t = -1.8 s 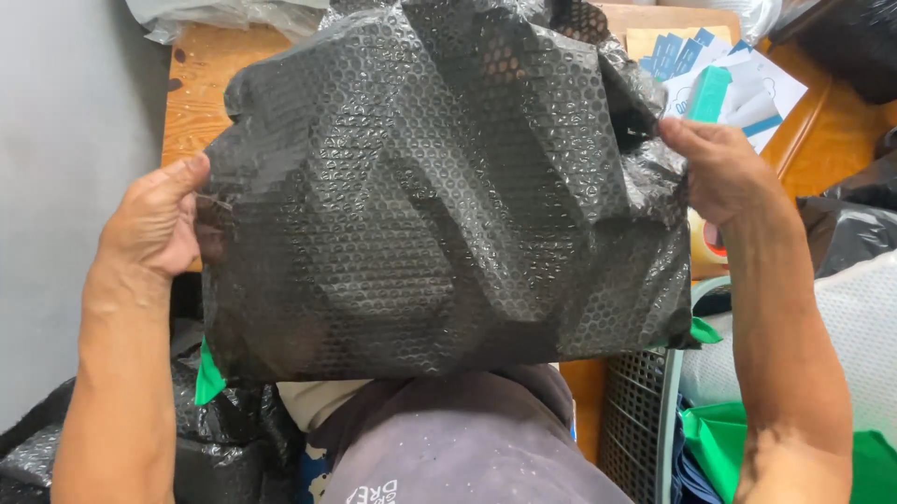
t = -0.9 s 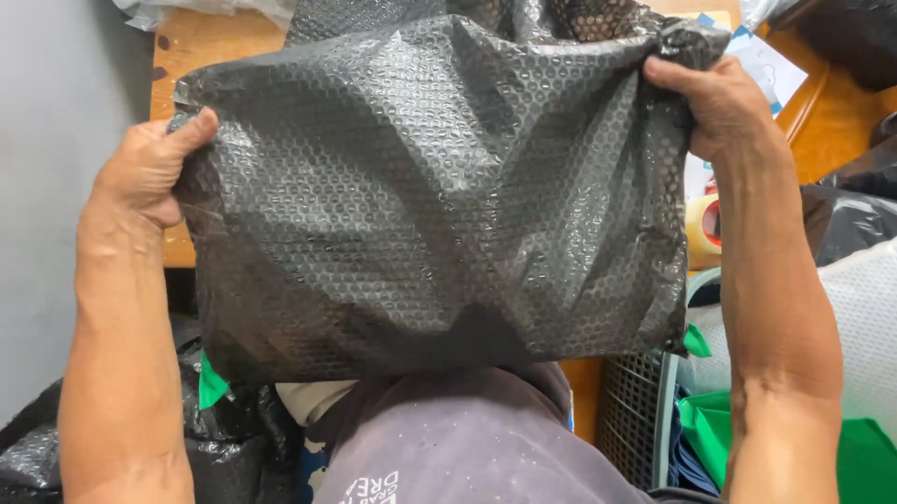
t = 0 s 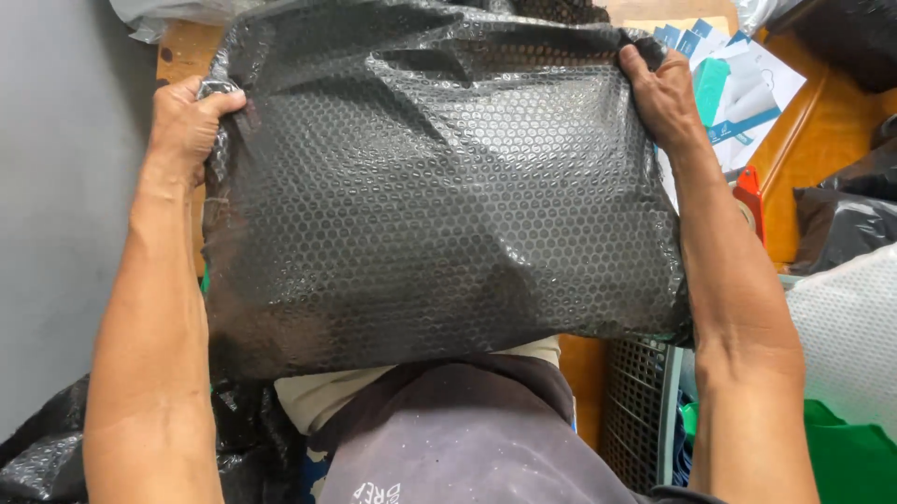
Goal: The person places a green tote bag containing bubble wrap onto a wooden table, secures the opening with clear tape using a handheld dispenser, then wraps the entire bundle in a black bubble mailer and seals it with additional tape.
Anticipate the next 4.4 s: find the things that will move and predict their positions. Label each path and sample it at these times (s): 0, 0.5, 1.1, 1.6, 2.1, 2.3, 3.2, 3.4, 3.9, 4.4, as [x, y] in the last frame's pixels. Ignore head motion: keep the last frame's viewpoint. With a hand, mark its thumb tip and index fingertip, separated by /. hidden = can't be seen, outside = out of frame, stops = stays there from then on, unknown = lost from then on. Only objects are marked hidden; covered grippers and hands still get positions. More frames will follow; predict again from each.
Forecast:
black bubble-wrapped bundle: [446, 199] [455, 198] [452, 201] [453, 206] [424, 68] [427, 94] [440, 264] [432, 275] [428, 170] [441, 154]
left hand: [239, 95]/[228, 98] [253, 82]/[250, 97] [259, 87]/[257, 92] [254, 87]/[223, 110] outside outside [190, 424]/[182, 418] [199, 456]/[190, 409] [197, 254]/[192, 237] [208, 216]/[198, 206]
right hand: [623, 45]/[626, 68] [624, 53]/[629, 76] [618, 60]/[632, 90] [626, 59]/[621, 67] outside [823, 46]/[835, 16] [702, 332]/[701, 326] [695, 352]/[698, 341] [682, 243]/[668, 245] [652, 215]/[683, 216]

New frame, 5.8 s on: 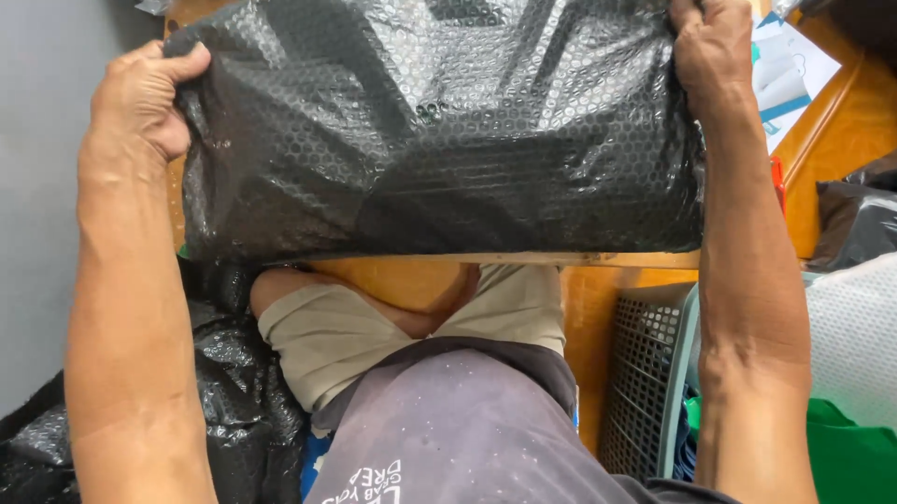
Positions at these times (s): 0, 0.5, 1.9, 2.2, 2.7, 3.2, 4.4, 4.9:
black bubble-wrapped bundle: [442, 126] [454, 128] [456, 125] [458, 122] [466, 117] [466, 123] [450, 106] [434, 111]
left hand: [208, 52]/[160, 47] [219, 57]/[210, 55] outside/[227, 14] [256, 16]/[248, 11] [268, 2]/[255, 7] outside outside/[10, 83] outside
right hand: outside [543, 76]/[578, 1] [634, 5]/[653, 16] [654, 7]/[657, 14] outside/[643, 10] outside [885, 150]/[865, 102] [856, 35]/[848, 87]

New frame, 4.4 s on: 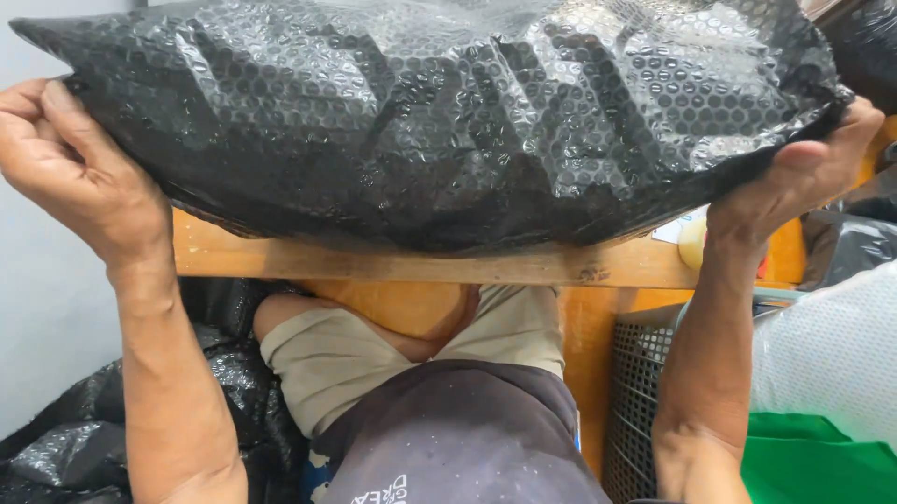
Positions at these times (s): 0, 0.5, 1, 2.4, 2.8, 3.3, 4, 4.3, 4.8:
black bubble-wrapped bundle: [448, 123] [435, 132] [439, 63] [441, 161] [435, 171] [426, 160] [424, 164] [422, 166] [430, 162]
left hand: [46, 94]/[69, 105] [47, 46]/[50, 109] outside/[2, 36] [211, 220]/[198, 214] [189, 184]/[174, 167] [201, 160]/[178, 144] [208, 143]/[147, 118] [460, 129]/[433, 92] [451, 122]/[427, 97]
right hand: [819, 158]/[807, 122] [801, 70]/[800, 113] outside [684, 172]/[687, 191] [669, 117]/[672, 104] [674, 97]/[681, 99] [663, 132]/[671, 136] [668, 143]/[675, 147] [666, 150]/[675, 154]

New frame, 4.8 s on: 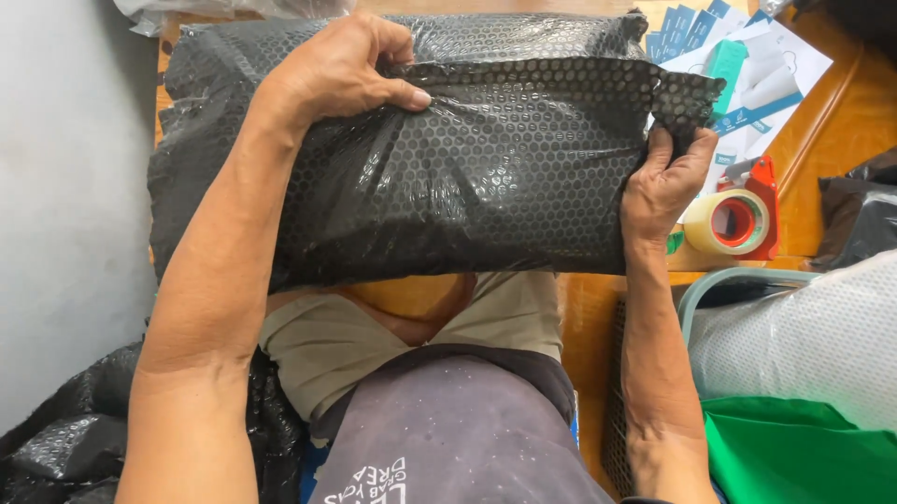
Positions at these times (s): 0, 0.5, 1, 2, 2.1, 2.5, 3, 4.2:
red tape dispenser with tape roll: [734, 217] [734, 217] [734, 217] [734, 217] [734, 217] [734, 217] [734, 217] [828, 163]
left hand: [426, 106]/[399, 79] [421, 113]/[381, 85] [421, 117]/[396, 79] [194, 65]/[180, 51] [339, 86]/[335, 52] [475, 200]/[445, 96] [480, 198]/[453, 98] [480, 185]/[447, 84]
right hand: [666, 129]/[675, 134] [614, 130]/[679, 70] [440, 172]/[467, 94] [437, 176]/[465, 99] [438, 174]/[467, 95] [492, 152]/[544, 66] [558, 140]/[644, 56] [835, 200]/[893, 151]

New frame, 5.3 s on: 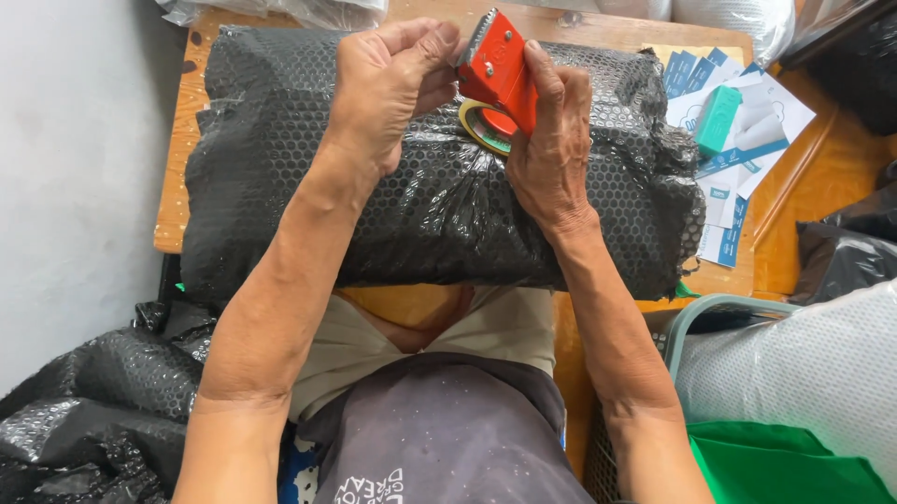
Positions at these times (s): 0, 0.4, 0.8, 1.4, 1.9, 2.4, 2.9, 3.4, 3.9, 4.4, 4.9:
red tape dispenser with tape roll: [496, 90] [491, 92] [479, 89] [471, 89] [465, 87] [462, 87] [454, 83] [456, 81] [470, 92] [472, 93] [475, 97]
strip of clear tape: hidden hidden [428, 32] [418, 38] [408, 38] [405, 36] [406, 23] [417, 24] hidden hidden hidden
left hand: [459, 24]/[465, 44] [454, 38]/[447, 38] [429, 23]/outside [409, 5]/outside outside outside/[378, 66] outside/[394, 30] outside/[384, 57] [448, 38]/[441, 6] [454, 39]/[455, 19] [462, 41]/[463, 22]
right hand: [541, 118]/[536, 49] [528, 109]/[525, 52] [502, 99]/[490, 54] [472, 110]/[487, 57] [473, 112]/[478, 56] [462, 120]/[478, 57] [449, 116]/[466, 52] [443, 114]/[462, 46] [469, 99]/[459, 42] [480, 105]/[464, 48] [482, 111]/[470, 50]

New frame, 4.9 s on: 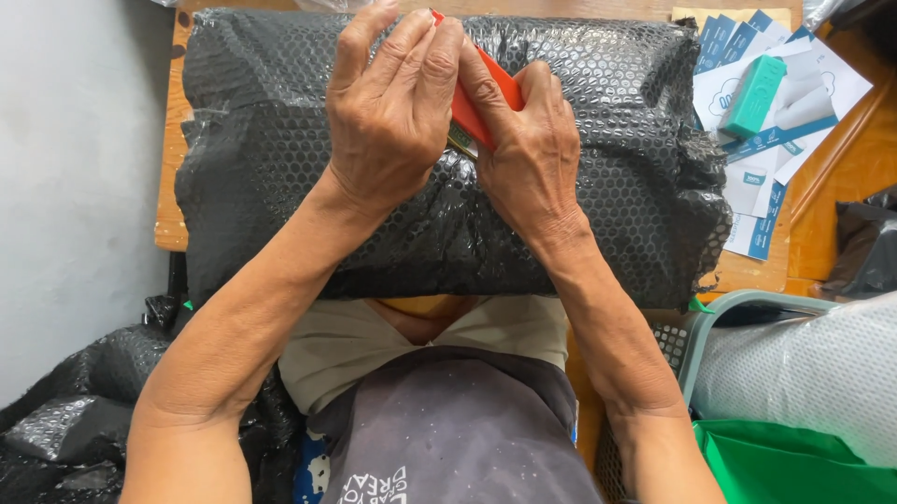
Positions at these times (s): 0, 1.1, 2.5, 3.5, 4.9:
black bubble-wrapped bundle: [448, 162] [444, 164] [437, 170] [436, 164] [427, 160]
red tape dispenser with tape roll: [476, 95] [702, 112] [747, 246] stops
strip of clear tape: hidden hidden [448, 47] [410, 1] [438, 91]
left hand: [453, 46]/[455, 20] [465, 98]/outside [441, 105]/[285, 8] [461, 116]/[335, 8] [419, 107]/[411, 100]
right hand: [485, 107]/[468, 43] [696, 129]/[818, 49] [508, 67]/[502, 45] outside [455, 73]/[458, 63]

